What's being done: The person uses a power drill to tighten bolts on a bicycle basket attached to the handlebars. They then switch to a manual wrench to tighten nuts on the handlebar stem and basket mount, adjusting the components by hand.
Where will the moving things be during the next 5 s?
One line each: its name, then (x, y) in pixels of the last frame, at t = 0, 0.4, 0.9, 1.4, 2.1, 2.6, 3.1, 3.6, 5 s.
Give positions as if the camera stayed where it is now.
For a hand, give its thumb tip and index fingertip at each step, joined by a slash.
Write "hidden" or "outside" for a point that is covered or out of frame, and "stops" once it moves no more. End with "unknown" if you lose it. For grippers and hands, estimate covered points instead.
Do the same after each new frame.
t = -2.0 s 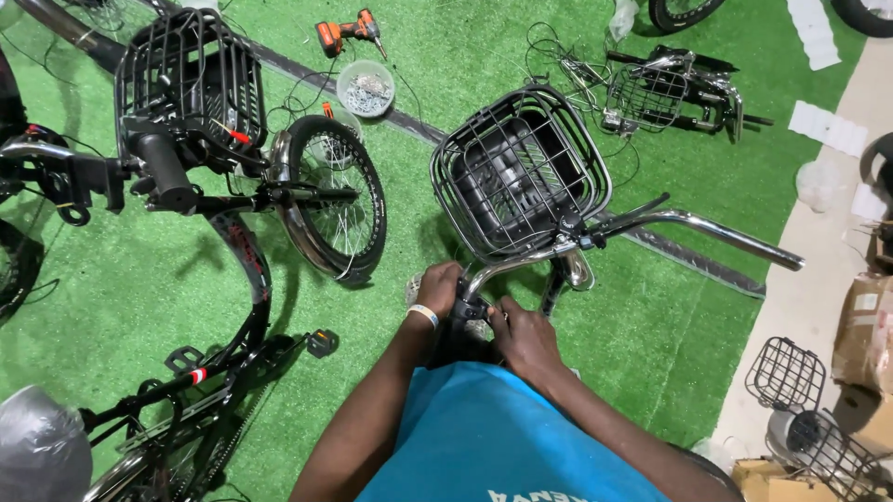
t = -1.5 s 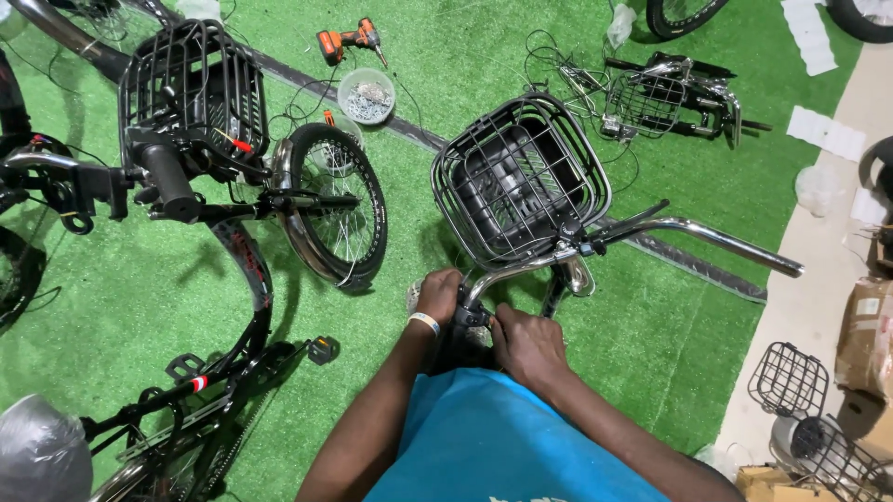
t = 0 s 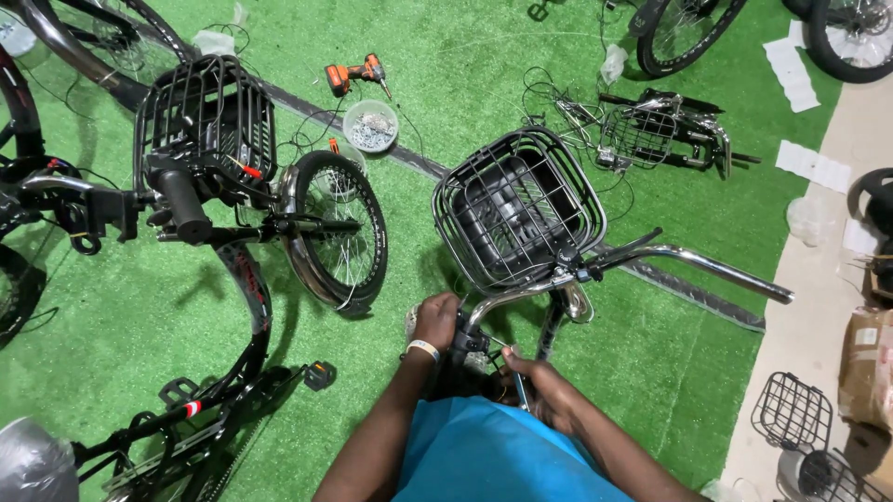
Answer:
folding hex key tool: (520, 386) (527, 386) (509, 350) (520, 356) (512, 356) (532, 363) (524, 349) (507, 349) (514, 363)
right hand: (503, 350)/(497, 362) (506, 357)/(498, 358) (509, 347)/(502, 345) (499, 359)/(512, 354) (504, 361)/(512, 341) (519, 338)/(506, 349) (504, 353)/(497, 340) (506, 357)/(501, 334) (507, 341)/(515, 361)

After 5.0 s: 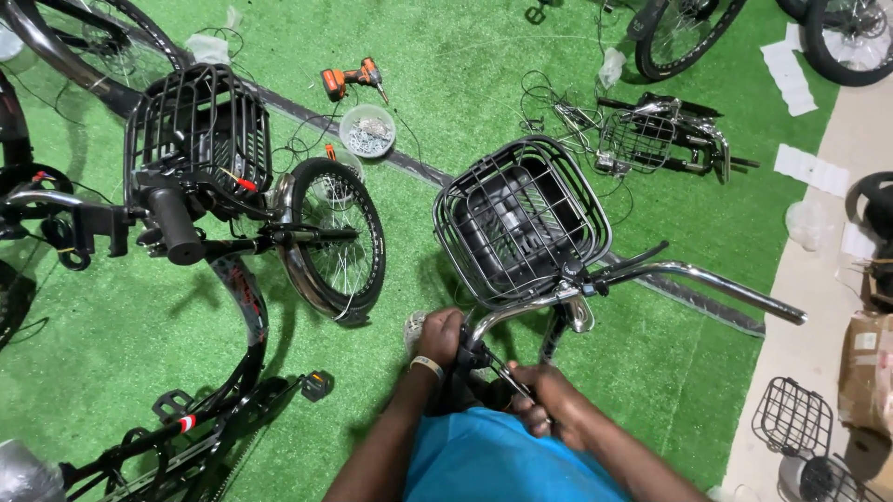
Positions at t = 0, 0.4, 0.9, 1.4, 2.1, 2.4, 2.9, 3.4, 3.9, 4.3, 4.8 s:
folding hex key tool: (518, 386) (519, 379) (513, 366) (514, 365) (519, 365) (502, 368) (510, 366) (507, 362) (508, 371) (510, 372) (512, 396)
left hand: (458, 315)/(451, 331) (455, 316)/(447, 331) (452, 316)/(450, 332) (455, 312)/(460, 328) (450, 314)/(452, 331) (455, 313)/(456, 327) (477, 306)/(470, 325) (473, 306)/(467, 325) (473, 306)/(468, 328) (475, 309)/(465, 332) (477, 313)/(471, 334)
right hand: (510, 363)/(518, 385) (523, 356)/(499, 384) (507, 375)/(510, 353) (514, 367)/(511, 356) (508, 363)/(491, 352) (505, 372)/(494, 355) (500, 369)/(505, 352) (504, 380)/(515, 357) (503, 348)/(494, 372) (498, 368)/(492, 370) (507, 357)/(500, 373)

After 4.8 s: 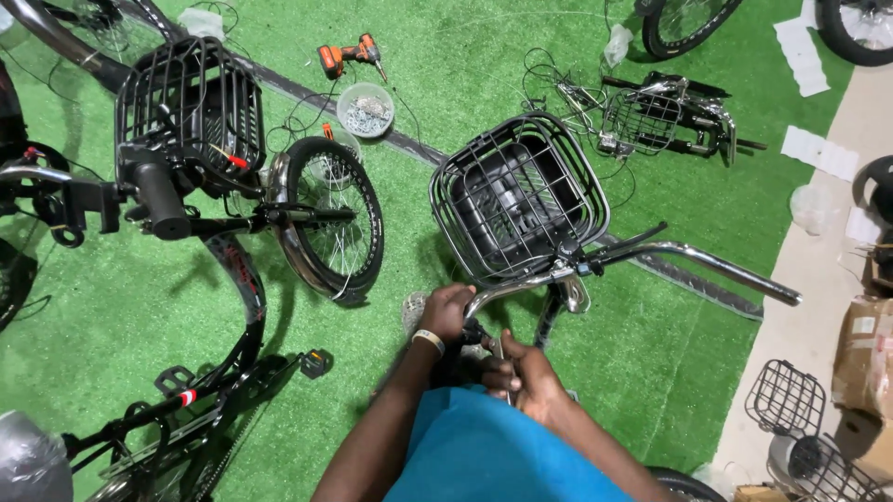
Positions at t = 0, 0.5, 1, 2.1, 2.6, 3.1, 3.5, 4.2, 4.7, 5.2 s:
folding hex key tool: (505, 370) (514, 348) (502, 351) (495, 338) (511, 368) (508, 347) (497, 340) (516, 369) (506, 349) (498, 338)
left hand: (472, 288)/(466, 309) (467, 287)/(458, 310) (472, 291)/(471, 305) (471, 286)/(459, 309) (472, 286)/(464, 310) (465, 288)/(463, 309) (470, 285)/(463, 308) (469, 290)/(464, 297) (436, 319)/(433, 315) (465, 296)/(474, 298)
right hand: (501, 331)/(494, 347) (499, 339)/(501, 332) (488, 346)/(503, 350) (486, 362)/(509, 342) (500, 337)/(481, 348) (497, 356)/(492, 334) (491, 340)/(490, 355) (504, 336)/(494, 353) (498, 346)/(505, 364) (500, 339)/(509, 346)

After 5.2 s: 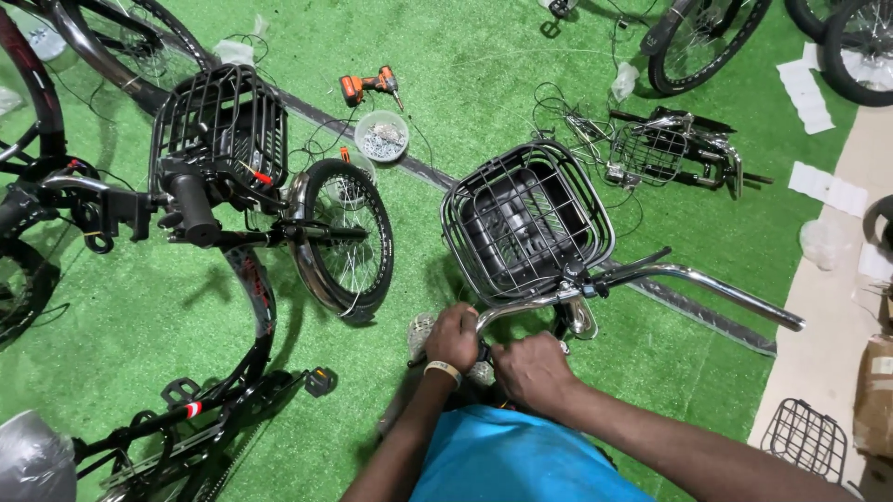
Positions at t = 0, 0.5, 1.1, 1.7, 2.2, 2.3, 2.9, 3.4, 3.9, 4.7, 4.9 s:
folding hex key tool: (498, 357) (499, 360) (498, 363) (503, 382) (501, 377) (512, 373) (507, 369) (505, 353) (504, 365) (493, 353) (498, 354)
left hand: (467, 315)/(476, 318) (465, 311)/(468, 323) (463, 317)/(469, 320) (462, 318)/(467, 328) (421, 381)/(415, 366) (447, 381)/(420, 354) (470, 370)/(447, 326) (467, 372)/(450, 333) (467, 374)/(451, 344) stops
right hand: (500, 359)/(509, 366) (480, 357)/(512, 363) (493, 358)/(492, 354) (496, 352)/(494, 377) (498, 357)/(499, 385) (494, 361)/(491, 380) (494, 367)/(513, 368) (504, 362)/(515, 362) (493, 367)/(512, 371) (489, 358)/(511, 365) (483, 352)/(515, 364)

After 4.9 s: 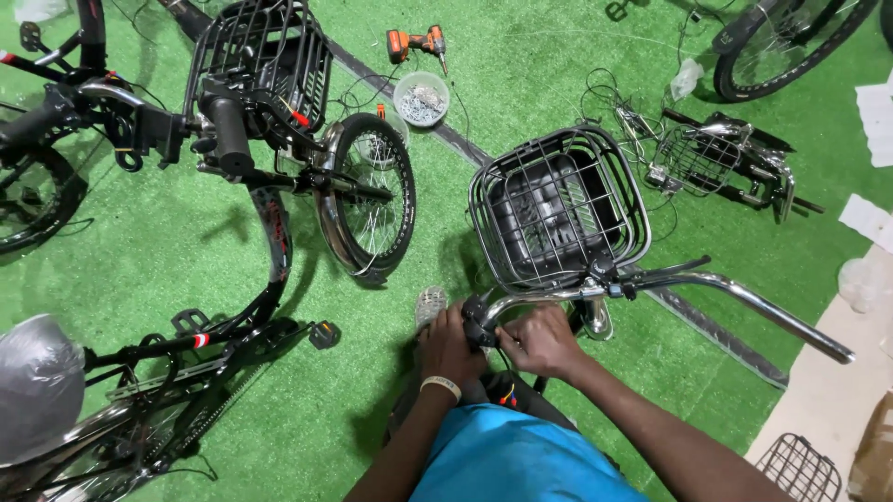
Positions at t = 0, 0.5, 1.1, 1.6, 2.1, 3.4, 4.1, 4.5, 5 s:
folding hex key tool: (513, 339) (523, 351) (524, 374) (520, 380) (530, 384) (516, 340) (519, 351) stops
left hand: (478, 354)/(464, 319) (474, 353)/(464, 312) (468, 354)/(461, 316) (467, 355)/(460, 315) (470, 358)/(460, 315) (471, 350)/(460, 317) (481, 353)/(463, 314) (487, 349)/(483, 300) (490, 344)/(482, 302)
right hand: (498, 335)/(529, 352) (517, 348)/(507, 354) (524, 347)/(520, 379) (530, 349)/(514, 381) (522, 356)/(509, 366) (498, 326)/(519, 345) (491, 345)/(511, 348) (488, 350)/(518, 356) (501, 328)/(516, 348)

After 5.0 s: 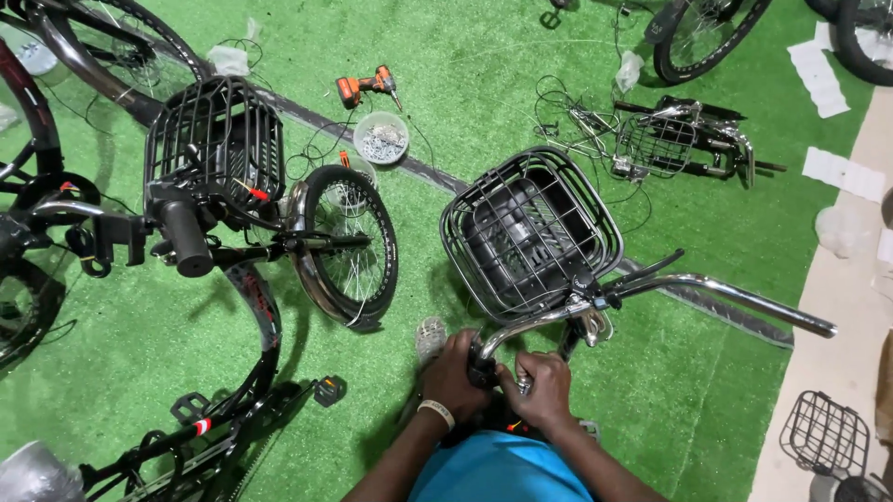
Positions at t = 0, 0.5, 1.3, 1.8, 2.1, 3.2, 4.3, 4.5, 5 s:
black bicycle with wire basket and chrome handlebar: (580, 308) (579, 307) (586, 304) (599, 307) (597, 314) (585, 367) (601, 382) (600, 381) (597, 342)
folding hex key tool: (523, 386) (523, 379) (526, 381) (609, 407) (608, 486) outside hidden hidden hidden
left hand: (494, 382)/(478, 340) (485, 387)/(474, 331) (493, 384)/(483, 331) (506, 386)/(476, 323) (506, 394)/(478, 352) outside (473, 495)/(457, 456) (483, 447)/(455, 420) (471, 407)/(452, 391)
right hand: (502, 365)/(520, 381) (517, 362)/(520, 383) (517, 363)/(514, 383) (601, 391)/(596, 413) (605, 473)/(595, 484) outside outside outside outside

